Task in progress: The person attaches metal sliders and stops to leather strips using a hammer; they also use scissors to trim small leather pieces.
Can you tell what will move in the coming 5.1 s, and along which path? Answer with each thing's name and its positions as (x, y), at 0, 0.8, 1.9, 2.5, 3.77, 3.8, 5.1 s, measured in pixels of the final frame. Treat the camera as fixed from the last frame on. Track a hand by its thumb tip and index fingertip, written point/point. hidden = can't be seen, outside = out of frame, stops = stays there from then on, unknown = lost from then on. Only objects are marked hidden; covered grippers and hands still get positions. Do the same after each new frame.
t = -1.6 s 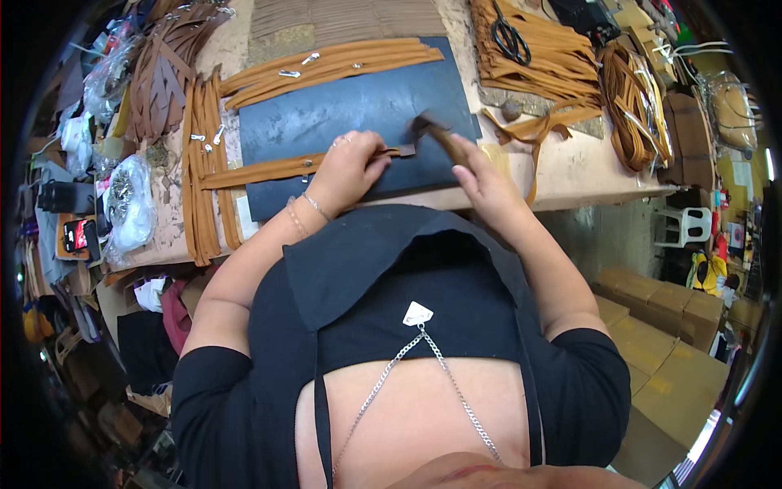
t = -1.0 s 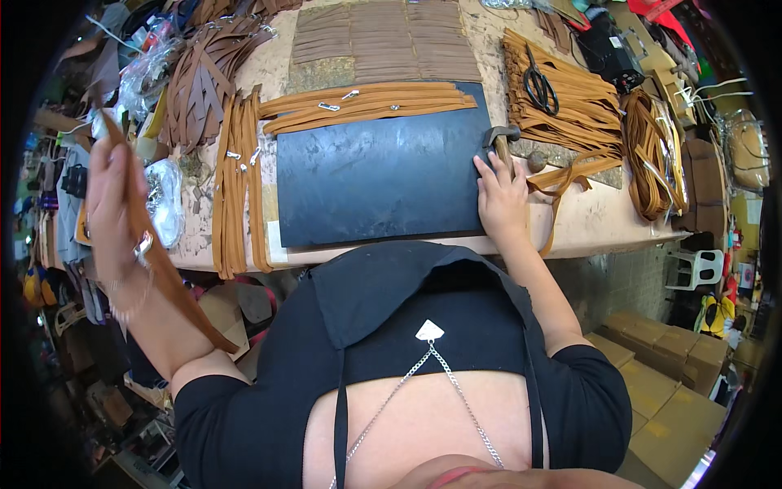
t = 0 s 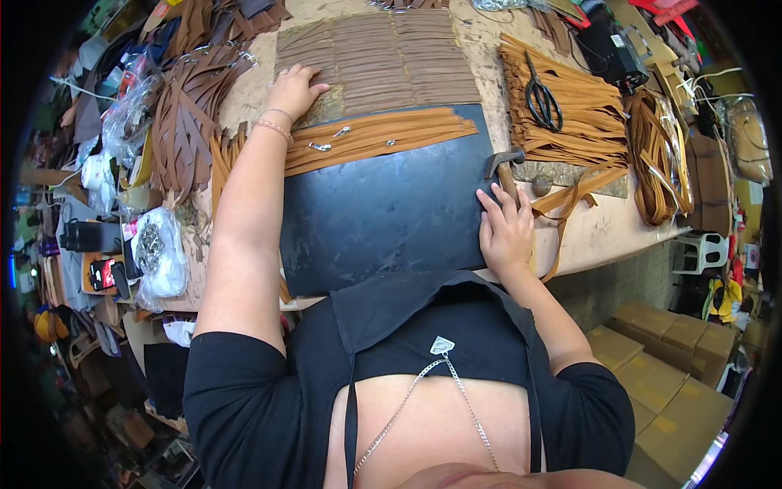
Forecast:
brown leather strip: hidden (311, 51) hidden (400, 229) (380, 237) (380, 238) (398, 245)
brown leather strip: hidden hidden (601, 181) (451, 227) hidden hidden hidden
left hand: (325, 86)/(315, 72) (324, 64)/(319, 54) (120, 443)/(119, 435) (388, 210)/(374, 203) (373, 204)/(376, 178) (372, 204)/(375, 179) (400, 221)/(403, 199)
right hand: (486, 217)/(479, 193) (480, 213)/(477, 192) (637, 180)/(637, 174) (459, 191)/(458, 177) (520, 188)/(518, 182) (520, 193)/(518, 185) (487, 202)/(500, 197)

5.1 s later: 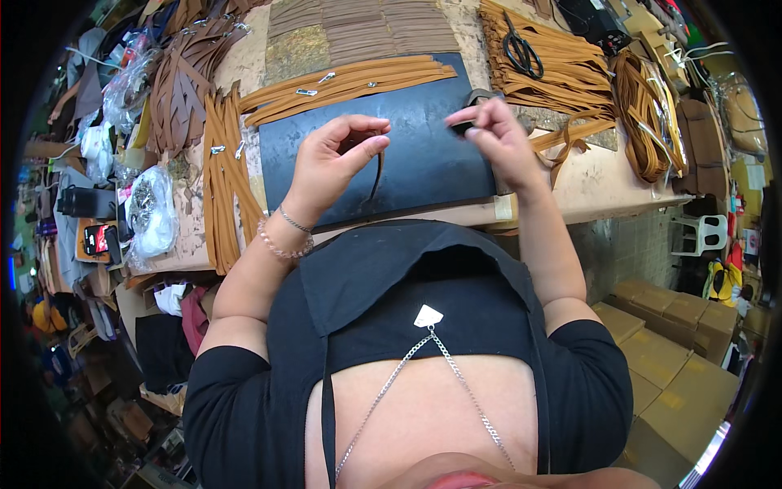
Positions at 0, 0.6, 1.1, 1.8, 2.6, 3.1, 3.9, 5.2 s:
brown leather strip: (379, 169) (385, 165) (396, 167) (404, 144) (423, 148) (426, 139) (418, 134) (414, 142)
small beige rectangular template: (462, 127) (385, 128) (391, 138) (390, 130) (396, 127) (389, 120) (388, 122) (398, 131)
left hand: (380, 144)/(383, 124) (381, 141)/(381, 110) (377, 148)/(384, 112) (376, 133)/(374, 109) (391, 139)/(377, 108) (369, 126)/(358, 99) (370, 126)/(361, 104) (379, 138)/(372, 114)
right hand: (468, 131)/(481, 126) (390, 156)/(389, 132) (396, 155)/(385, 153) (398, 159)/(388, 142) (404, 152)/(408, 122) (408, 143)/(418, 119) (413, 142)/(421, 134) (415, 154)/(410, 123)

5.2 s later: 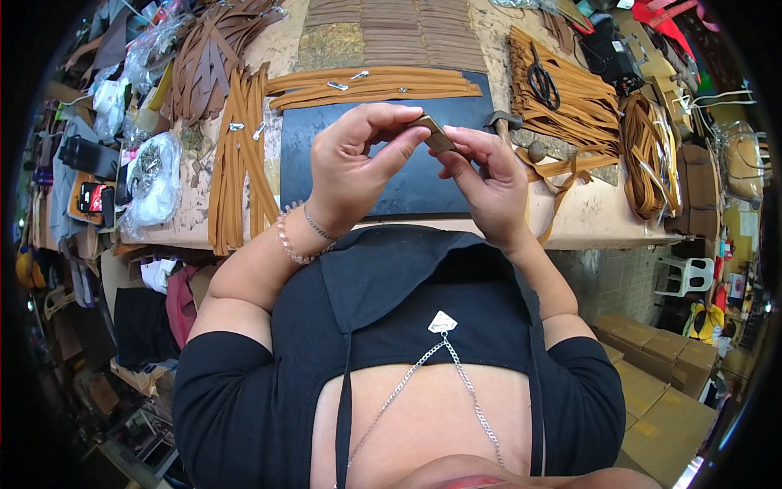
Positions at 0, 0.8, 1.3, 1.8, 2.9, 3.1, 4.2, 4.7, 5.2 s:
brown leather strip: (447, 148) (446, 145) (449, 142) (447, 144) (451, 144) (449, 143) (448, 145) (431, 162) (429, 174)
left hand: (416, 138)/(414, 115) (421, 137)/(411, 105) (416, 128)/(417, 104) (421, 124)/(418, 108) (421, 132)/(417, 105) (417, 130)/(416, 105) (420, 145)/(427, 102) (422, 163)/(424, 154) (424, 173)/(421, 176)
right hand: (444, 160)/(444, 129) (438, 161)/(443, 133) (441, 154)/(446, 122) (437, 159)/(445, 128) (445, 149)/(449, 117) (445, 150)/(449, 118) (447, 153)/(453, 146) (439, 174)/(441, 156) (436, 181)/(435, 163)

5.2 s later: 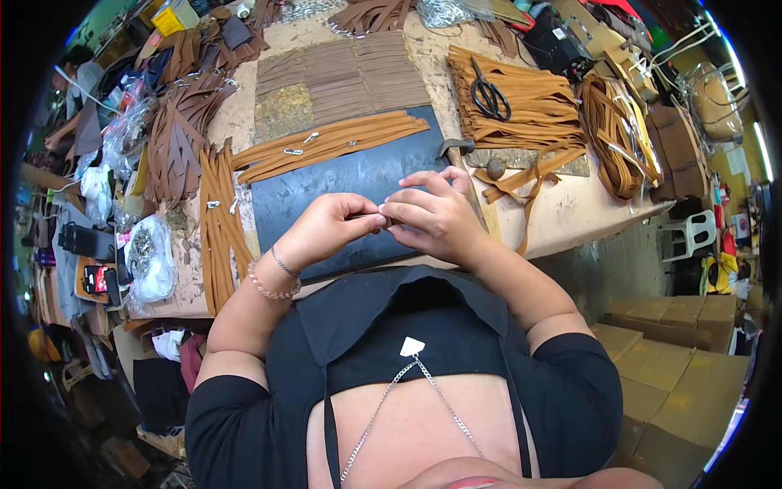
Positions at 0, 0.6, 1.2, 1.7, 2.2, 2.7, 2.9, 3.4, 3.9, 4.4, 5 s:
black scissors: (486, 94) (482, 80) (478, 82) (411, 222) (399, 224) (402, 226) (393, 234) (478, 164) (495, 173) stops
brown leather strip: (389, 220) (388, 178) (362, 143) (359, 144) (375, 159) (382, 161) (368, 200) (368, 200) (368, 200) (368, 200) (362, 215)
small beige rectangular template: hidden (365, 193) (341, 161) (340, 165) (354, 180) (357, 183) (343, 188) (333, 191) (390, 194) (403, 174) (367, 208)
left hand: (382, 221)/(382, 223) (359, 194)/(361, 198) (335, 160)/(344, 168) (336, 163)/(342, 171) (351, 180)/(357, 185) (354, 182)/(360, 189) (342, 187)/(347, 195) (323, 186)/(339, 183) (381, 209)/(385, 189) (319, 192)/(322, 180) (352, 222)/(351, 217)
right hand: (395, 226)/(388, 211) (469, 101)/(475, 93) (478, 108)/(486, 89) (411, 238)/(420, 237) (395, 244)/(411, 233) (404, 241)/(413, 240) (405, 253)/(417, 244) (481, 190)/(495, 172) (393, 198)/(386, 198) (401, 186)/(395, 173) (376, 201)/(362, 200)

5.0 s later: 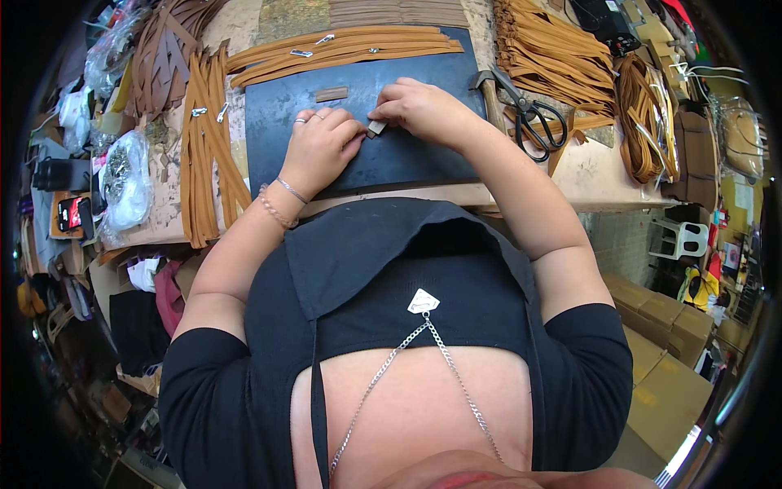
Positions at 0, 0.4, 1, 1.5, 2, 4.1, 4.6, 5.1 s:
brown leather strip: (371, 132) (370, 131) (371, 131) (374, 129) (394, 95) (403, 140) (395, 112) (390, 80)
small beige rectangular template: (378, 125) (376, 126) (374, 129) (377, 128) (391, 95) hidden (377, 120) (376, 94)
left hand: (359, 138)/(358, 132) (342, 133)/(337, 130) (359, 136)/(358, 128) (362, 133)/(359, 125) (379, 103)/(379, 85) (392, 146)/(393, 129) (376, 124)/(376, 129) (376, 95)/(379, 103)
right hand: (390, 118)/(373, 116) (392, 121)/(373, 119) (389, 123)/(378, 122) (387, 120)/(379, 115) (390, 118)/(403, 100) (415, 142)/(416, 128) (535, 132)/(543, 114) (506, 128)/(521, 113)

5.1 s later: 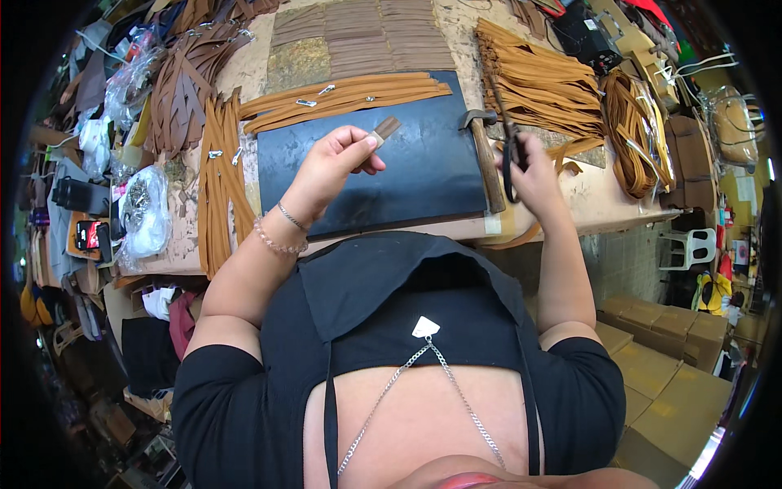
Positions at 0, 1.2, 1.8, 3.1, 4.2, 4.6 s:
black scissors: (510, 141) (425, 197) (439, 198) (529, 145) stops
brown leather strip: (386, 127) (397, 148) hidden hidden hidden hidden
small beige rectangular template: (375, 139) (384, 157) hidden (362, 174) stops
left hand: (375, 141)/(378, 148) (383, 155)/(386, 163) (395, 150)/(391, 145) (336, 166)/(330, 143) (344, 164)/(337, 144) (345, 162)/(337, 142)
right hand: (497, 163)/(511, 147) (422, 218)/(429, 217) (443, 220)/(460, 199) (675, 308)/(382, 488) unknown

